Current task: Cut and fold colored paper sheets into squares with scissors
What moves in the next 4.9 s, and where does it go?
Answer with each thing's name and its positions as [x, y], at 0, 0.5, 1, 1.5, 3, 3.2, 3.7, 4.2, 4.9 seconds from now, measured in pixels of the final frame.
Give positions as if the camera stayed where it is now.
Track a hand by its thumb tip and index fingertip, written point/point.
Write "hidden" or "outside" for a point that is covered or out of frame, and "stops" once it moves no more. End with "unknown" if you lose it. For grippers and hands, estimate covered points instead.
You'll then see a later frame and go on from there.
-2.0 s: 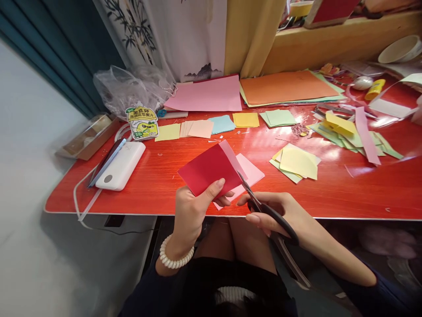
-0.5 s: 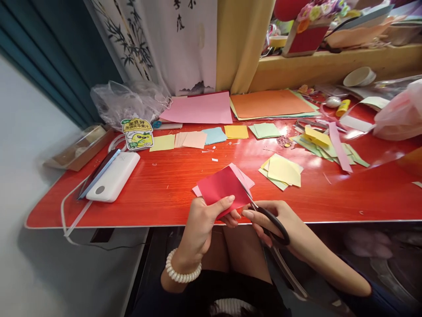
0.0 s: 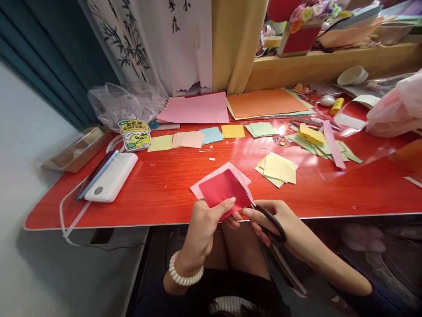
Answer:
black-handled scissors: [255, 208] [255, 209] [258, 209] [259, 210] [293, 226] [296, 211] [288, 214] [250, 182] [214, 151]
red paper square: [224, 192] [224, 192] [226, 195] [228, 197] [247, 219] [234, 218] [196, 204] [156, 181] [157, 184]
left hand: [236, 196]/[240, 214] [236, 199]/[243, 217] [239, 201]/[243, 219] [241, 204]/[245, 224] [258, 224]/[262, 245] [245, 221]/[246, 242] [207, 209]/[207, 229] [166, 187]/[166, 201] [169, 190]/[166, 204]
right hand: [239, 212]/[251, 228] [241, 211]/[253, 226] [241, 211]/[255, 229] [242, 210]/[260, 230] [283, 206]/[275, 233] [297, 188]/[264, 211] [273, 217]/[271, 175] unknown

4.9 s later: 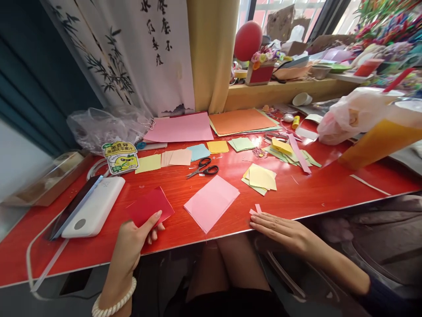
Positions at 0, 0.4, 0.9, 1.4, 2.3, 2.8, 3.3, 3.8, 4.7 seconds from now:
red paper square: [151, 208] [151, 208] [152, 207] [187, 214] [214, 204] [193, 196] [162, 204] stops
small pink paper squares: hidden hidden hidden hidden [234, 204] [226, 203] [225, 211] [225, 206] [219, 201]
thin pink paper strips: [256, 210] [258, 213] [280, 174] [296, 145] stops
left hand: [164, 213]/[162, 228] [164, 213]/[163, 228] [165, 213]/[163, 228] [194, 223]/[196, 242] [205, 209]/[201, 207] [182, 202]/[178, 204] [212, 214]/[208, 202] [213, 209]/[213, 210] [213, 213]/[212, 208]

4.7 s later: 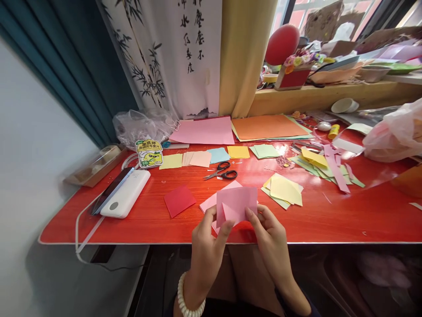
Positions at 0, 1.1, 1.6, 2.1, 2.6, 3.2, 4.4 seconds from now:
small pink paper squares: [236, 205] [230, 207] [234, 212] [168, 173] [171, 177] [165, 181] [165, 181]
rectangular pink paper sheets: [212, 202] [212, 202] [212, 202] [212, 202] [212, 202] [231, 213] [237, 216]
left hand: [228, 217]/[228, 211] [221, 206]/[225, 188] [226, 209]/[232, 195] [159, 171]/[160, 166] [184, 190]/[179, 177] [230, 243]/[225, 223] [215, 246]/[219, 257]
right hand: [247, 211]/[244, 209] [238, 204]/[232, 191] [243, 205]/[236, 196] [242, 206]/[239, 195] [244, 207]/[243, 194] [243, 202]/[244, 192] [267, 221]/[266, 222]

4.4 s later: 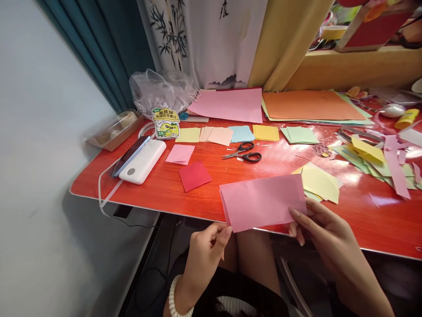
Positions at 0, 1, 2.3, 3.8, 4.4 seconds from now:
red paper square: [194, 176] [194, 176] [194, 176] [239, 189] [244, 191]
rectangular pink paper sheets: [263, 202] [254, 196] [260, 191] [262, 194] [269, 190]
left hand: [229, 226]/[231, 236] [235, 202]/[230, 178] [231, 196]/[230, 191] [224, 207]/[237, 197] [239, 189]/[237, 175]
right hand: [293, 212]/[290, 213] [291, 198]/[289, 186] [281, 198]/[279, 190] [277, 195]/[274, 192] [289, 197]/[284, 191]

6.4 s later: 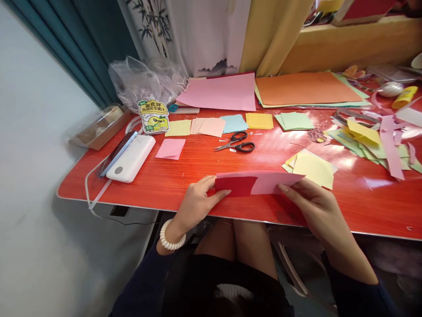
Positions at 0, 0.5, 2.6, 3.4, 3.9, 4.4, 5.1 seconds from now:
black-handled scissors: [236, 144] [236, 144] [236, 144] [245, 159] [250, 168] [297, 221] [278, 229]
red paper square: [235, 186] [235, 189] [224, 180] [194, 171] [192, 170] [202, 167] [226, 177]
rectangular pink paper sheets: [259, 182] [259, 185] [247, 176] [213, 163] [211, 162] [226, 154] [257, 164]
left hand: [231, 190]/[229, 185] [229, 193]/[229, 188] [221, 187]/[220, 180] [193, 178]/[193, 170] [190, 177]/[190, 169] [199, 177]/[199, 165] [223, 189]/[222, 173]

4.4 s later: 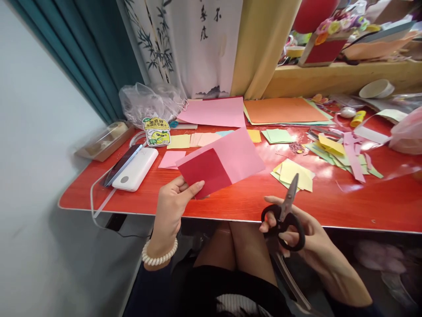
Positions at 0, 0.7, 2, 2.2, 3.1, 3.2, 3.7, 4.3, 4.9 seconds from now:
black-handled scissors: [284, 216] [270, 221] [267, 221] [267, 221] [262, 216] [263, 216] [263, 218] [262, 215] [260, 214]
red paper square: [205, 173] [226, 180] stops
rectangular pink paper sheets: [224, 162] [249, 169] [247, 170] stops
left hand: [203, 181]/[202, 172] [224, 189]/[222, 177] [225, 190]/[222, 174] [225, 192]/[224, 177] stops
right hand: [279, 234]/[262, 201] [274, 241]/[244, 216] [270, 236]/[250, 226] [270, 238]/[250, 227] [260, 227]/[248, 223] [260, 227]/[246, 219] [260, 230]/[244, 217] [257, 228]/[246, 220] [252, 224]/[249, 222]

